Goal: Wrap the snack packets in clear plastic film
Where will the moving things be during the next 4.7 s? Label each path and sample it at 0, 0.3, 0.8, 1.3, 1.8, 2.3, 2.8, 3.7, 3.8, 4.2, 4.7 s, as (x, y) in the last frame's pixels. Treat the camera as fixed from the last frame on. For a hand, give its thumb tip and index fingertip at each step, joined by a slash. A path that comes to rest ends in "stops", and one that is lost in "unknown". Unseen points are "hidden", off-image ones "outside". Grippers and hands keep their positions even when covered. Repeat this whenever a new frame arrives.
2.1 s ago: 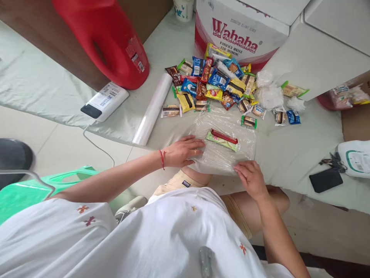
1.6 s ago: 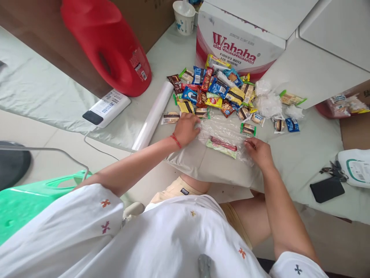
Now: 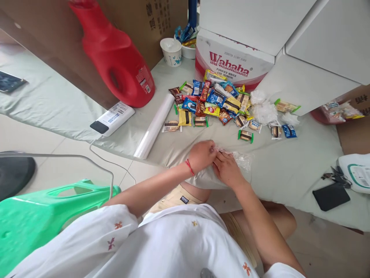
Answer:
red and green snack packets: (219, 153) (226, 156) (226, 158) (221, 152) (218, 151) (220, 151) (222, 147) (224, 157) (229, 162) (226, 169) (229, 166)
clear plastic film sheet: (234, 158) (227, 156) (226, 157) (221, 152) (216, 150) (218, 150) (221, 147) (224, 158) (229, 163) (227, 170) (229, 167)
left hand: (215, 149)/(214, 148) (217, 152)/(220, 147) (218, 154)/(222, 149) (211, 160)/(218, 139) (211, 153)/(219, 148) (217, 146)/(220, 144) (216, 147)/(217, 142) (232, 141)/(229, 138) (236, 147)/(235, 139) (238, 144)/(234, 143) (237, 150)/(238, 141)
right hand: (213, 163)/(209, 158) (238, 160)/(232, 155) (233, 155)/(234, 159) (215, 162)/(218, 146) (223, 152)/(219, 149) (221, 155)/(221, 145) (222, 149)/(224, 144) (219, 166)/(224, 152) (229, 165)/(224, 159) (227, 170)/(219, 170) (229, 170)/(224, 170)

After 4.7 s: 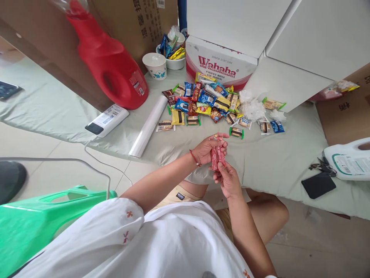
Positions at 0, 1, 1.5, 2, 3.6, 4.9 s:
red and green snack packets: (217, 158) (311, 112) stops
clear plastic film sheet: (217, 158) (311, 112) stops
paper cup with teal pattern: (155, 66) (155, 66) (154, 62) (174, 68) (303, 92) (341, 102)
left hand: (225, 143)/(227, 136) (162, 132)/(160, 132) (160, 75)/(157, 64) (174, 81)/(176, 80) (237, 138)/(238, 139) (238, 149)/(238, 145)

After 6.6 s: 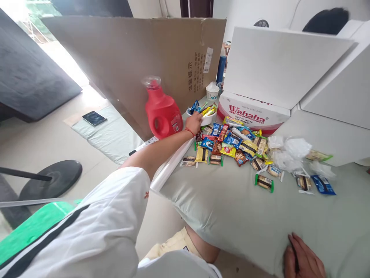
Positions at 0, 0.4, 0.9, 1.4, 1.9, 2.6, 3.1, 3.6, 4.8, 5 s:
white plastic bowl: (205, 117) (224, 119) (254, 112) (297, 222) (369, 237) (366, 176) stops
bunch of assorted snack packets: (203, 109) (224, 103) (239, 136) stops
crumpled clear plastic film: hidden hidden hidden hidden hidden hidden hidden (306, 146) (258, 189) (250, 199)
green-edged cracker packet: (319, 156) (319, 156) (319, 156) (319, 156) (319, 156) (319, 156) (319, 155) hidden (306, 158) (306, 158)
left hand: (202, 120)/(203, 119) (215, 121)/(216, 118) (237, 119)/(236, 119) (260, 203)/(262, 204) (268, 216)/(260, 217) (265, 215)/(263, 219) (255, 215)/(261, 210) (253, 189)/(256, 187) (256, 183)/(249, 183) (253, 179)/(252, 187)
right hand: (286, 252)/(288, 234) (289, 250)/(288, 236) (289, 250)/(288, 236) outside/(305, 250) outside (331, 196)/(330, 198) (308, 154)/(317, 147) (313, 152)/(324, 154) (284, 170)/(285, 167) (257, 198)/(259, 197)

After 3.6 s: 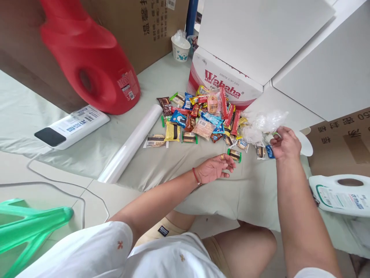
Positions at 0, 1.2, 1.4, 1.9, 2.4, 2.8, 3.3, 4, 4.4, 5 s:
crumpled clear plastic film: (272, 124) (232, 164) (224, 173) (229, 165) (234, 167) (236, 164) (235, 167) (231, 169) (234, 168) (239, 170)
crumpled clear plastic film: hidden hidden hidden (252, 173) (253, 157) (256, 158) (259, 159) (274, 142) stops
left hand: (230, 166)/(231, 162) (231, 159)/(223, 159) (229, 156)/(227, 162) (230, 158)/(224, 161) (234, 167)/(230, 159) (229, 157)/(228, 160) (232, 165)/(226, 162) (234, 165)/(227, 163) (237, 170)/(228, 172) (231, 172)/(227, 171)
right hand: (276, 129)/(282, 131) (254, 145)/(255, 142) (230, 171)/(230, 170) (253, 173)/(255, 174) (257, 159)/(261, 158) (245, 167)/(247, 167) (261, 165)/(263, 170) (235, 180)/(238, 169) (234, 176)/(235, 175) (257, 177)/(256, 182)

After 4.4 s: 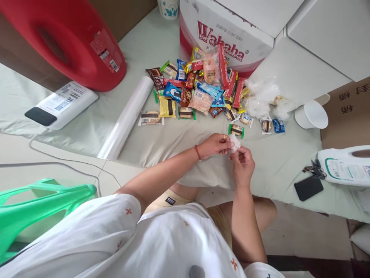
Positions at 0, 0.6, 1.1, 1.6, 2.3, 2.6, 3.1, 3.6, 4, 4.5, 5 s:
crumpled clear plastic film: (234, 143) (240, 143) (240, 145) (243, 146) (237, 141) (242, 141) (241, 154) (235, 157) (227, 156) (227, 154) (226, 151)
crumpled clear plastic film: (280, 107) (280, 107) (280, 107) (280, 107) (280, 107) (280, 107) (280, 107) (280, 107) (286, 131) (285, 98) (283, 107)
left hand: (237, 144)/(228, 146) (231, 146)/(227, 145) (234, 140)/(229, 140) (233, 138)/(226, 138) (233, 136)/(225, 138) (228, 129)/(222, 131) (231, 133)/(230, 138) (231, 130)/(222, 140) (233, 135)/(223, 144) (234, 133)/(222, 144) (231, 135)/(223, 139)
right hand: (235, 151)/(236, 150) (259, 150)/(258, 156) (249, 145)/(248, 149) (258, 153)/(259, 156) (246, 154)/(246, 154) (242, 161)/(241, 163) (257, 145)/(258, 146) (253, 154)/(253, 153) (278, 136)/(289, 130) (271, 100)/(268, 105) (282, 114)/(278, 111)

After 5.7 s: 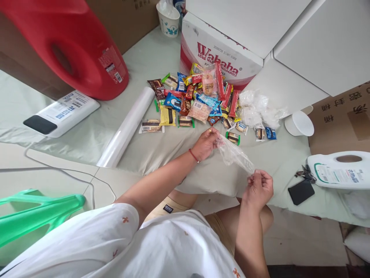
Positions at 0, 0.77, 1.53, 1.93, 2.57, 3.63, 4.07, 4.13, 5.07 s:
crumpled clear plastic film: (234, 154) (239, 160) (230, 155) (241, 165) (232, 172) (217, 170) (213, 169) (208, 170) (206, 167)
left hand: (224, 133)/(216, 136) (230, 151)/(225, 146) (226, 134)/(219, 143) (221, 129)/(219, 138) (234, 153)/(223, 162) (195, 138)/(192, 145) (190, 141)/(186, 140) (189, 143)/(184, 136) (197, 154)/(198, 138)
right hand: (258, 169)/(259, 172) (267, 178)/(269, 183) (250, 152)/(251, 152) (274, 193)/(276, 191) (210, 192)/(203, 187) (247, 171)/(246, 174) (246, 164)/(242, 160) (231, 164)/(228, 157) (234, 109)/(232, 109)

